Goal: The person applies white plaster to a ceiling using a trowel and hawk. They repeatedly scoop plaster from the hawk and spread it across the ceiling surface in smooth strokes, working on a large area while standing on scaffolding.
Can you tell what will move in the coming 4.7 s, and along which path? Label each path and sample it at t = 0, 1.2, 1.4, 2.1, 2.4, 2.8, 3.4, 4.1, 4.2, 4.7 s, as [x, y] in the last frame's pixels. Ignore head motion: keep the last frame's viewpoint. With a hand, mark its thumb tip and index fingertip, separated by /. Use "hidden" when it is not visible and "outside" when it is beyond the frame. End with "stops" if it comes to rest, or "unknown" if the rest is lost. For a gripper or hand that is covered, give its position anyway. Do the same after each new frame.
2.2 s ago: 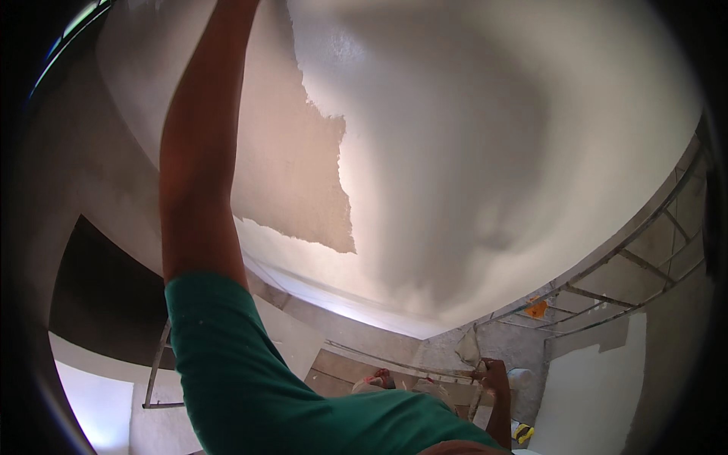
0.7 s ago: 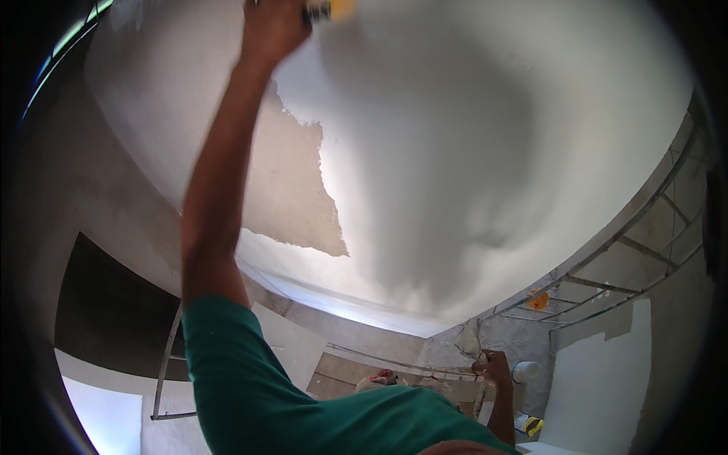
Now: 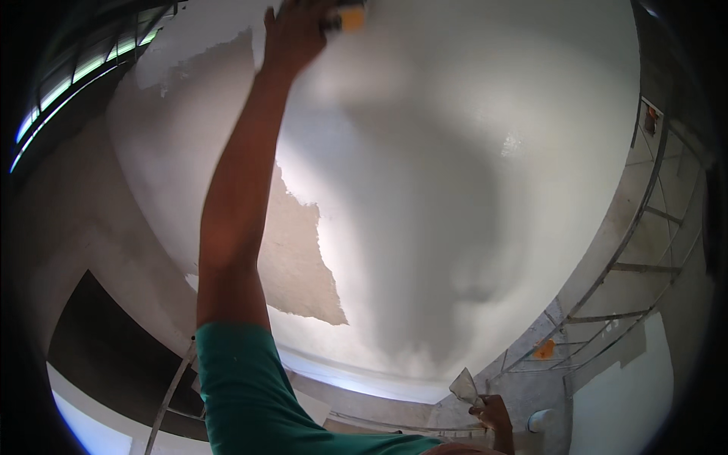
wide steel taping knife with yellow and black handle: [339, 9] [377, 100] [390, 8] [387, 218] [396, 212] [407, 220] [420, 229] [405, 222] [402, 220] [392, 216]
small putty knife: [466, 390] [478, 394] [494, 399] [501, 400] [499, 396] [504, 394] [506, 395] [494, 396] stops
left hand: [317, 31]/outside [362, 130]/[388, 89] [373, 12]/outside [377, 229]/[396, 204] [387, 227]/[412, 199] outside [410, 242]/[432, 219] outside [355, 7]/outside [381, 228]/[401, 204]
right hand: [471, 412]/[474, 404] [483, 416]/[486, 410] [495, 421]/[499, 415] [504, 422]/[507, 413] [502, 417]/[505, 411] [507, 416]/[511, 413] [511, 415]/[514, 408] [497, 418]/[502, 410] [496, 421]/[502, 412] [503, 416]/[505, 408]

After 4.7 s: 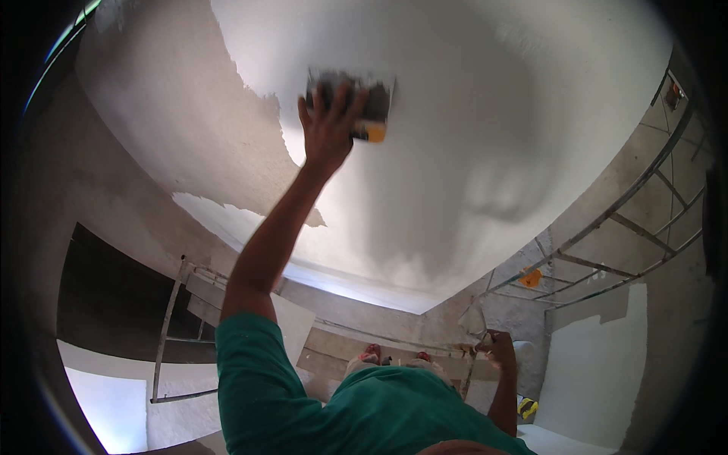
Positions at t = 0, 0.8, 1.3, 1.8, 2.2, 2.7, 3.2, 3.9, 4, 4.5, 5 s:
wide steel taping knife with yellow and black handle: [353, 104] [335, 101] [325, 100] [371, 28] [368, 122] [364, 212] [386, 284] [318, 355] [309, 365] [302, 236] [317, 216]
small putty knife: [474, 325] [473, 330] [480, 336] [477, 330] [474, 334] [472, 305] [433, 277] [445, 308] [441, 309] [444, 313] [455, 321]
left hand: [341, 118]/[362, 89] outside [311, 118]/[322, 87] [338, 37]/outside outside [364, 223]/[366, 201] [396, 312]/[389, 293] [328, 358]/[324, 352] [323, 368]/[320, 363] [302, 254]/[295, 238] [219, 52]/[221, 29]
right hand: [477, 348]/[480, 338] [476, 354]/[477, 343] [483, 356]/[486, 347] [479, 351]/[484, 341] [477, 354]/[481, 344] [473, 329]/[478, 317] [451, 303]/[452, 283] [445, 326]/[451, 318] [441, 329]/[446, 322] [444, 332]/[448, 324] [453, 340]/[457, 335]

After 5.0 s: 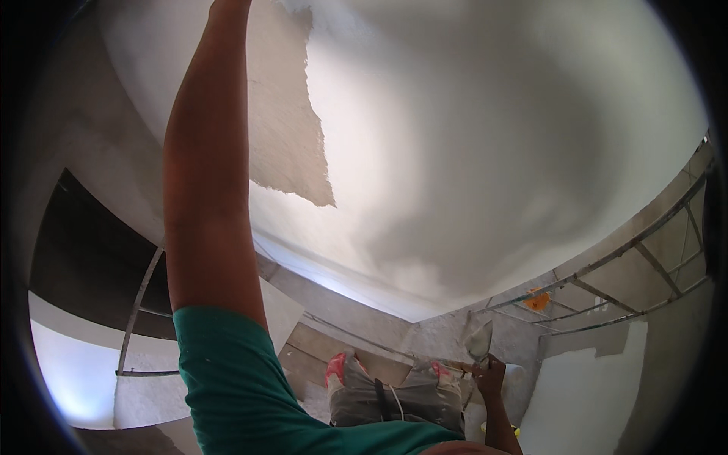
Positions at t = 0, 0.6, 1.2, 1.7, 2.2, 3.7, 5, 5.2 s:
wide steel taping knife with yellow and black handle: [336, 185] [372, 154] [387, 129] [402, 105] [333, 282] [284, 399] [250, 176] outside
small putty knife: [480, 344] [484, 349] [474, 343] [479, 348] [475, 340] [430, 289] [417, 298] [420, 322]
left hand: outside [365, 172]/[380, 142] outside [377, 115]/[414, 94] [331, 300]/[334, 281] [300, 410]/[299, 411] [241, 199]/[244, 173] unknown
right hand: [474, 366]/[479, 361] [476, 368]/[482, 361] [468, 365]/[473, 359] [473, 367]/[478, 362] [471, 366]/[476, 361] [430, 313]/[443, 309] [410, 325]/[426, 329] [405, 347]/[418, 353]

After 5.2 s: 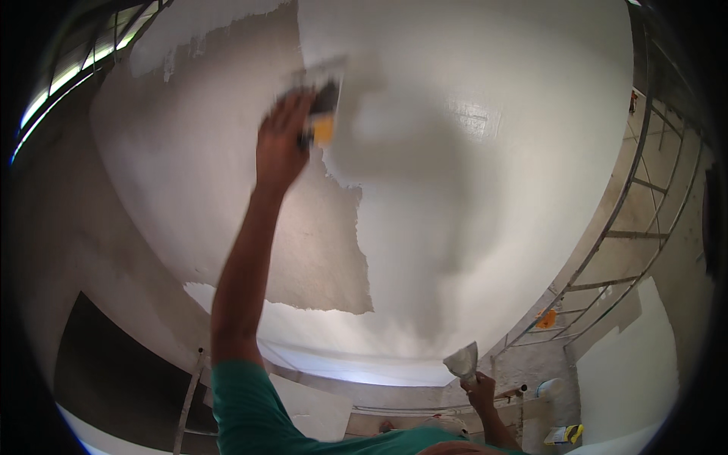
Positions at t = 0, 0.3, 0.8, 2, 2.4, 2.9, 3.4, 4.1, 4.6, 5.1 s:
wide steel taping knife with yellow and black handle: [318, 101] hidden hidden hidden [421, 80] [419, 208] [434, 190] [454, 164] [444, 115] hidden
small putty knife: [464, 364] [482, 386] [492, 382] [516, 374] [520, 372] [524, 370] [522, 369] [534, 367] [525, 370] [518, 378]
left hand: [302, 135]/[312, 97] outside [320, 53]/[340, 21] outside [400, 79]/[427, 49] [405, 219]/[431, 195] outside [439, 175]/[467, 154] [420, 128]/[446, 99] [468, 21]/[497, 5]
right hand: [461, 382]/[471, 383] [472, 403]/[480, 408] [482, 399]/[491, 404] [509, 392]/[517, 394] [516, 390]/[524, 390] [521, 388]/[526, 387] [517, 387]/[524, 387] [530, 385]/[536, 385] [523, 388]/[527, 386] [512, 395]/[518, 393]

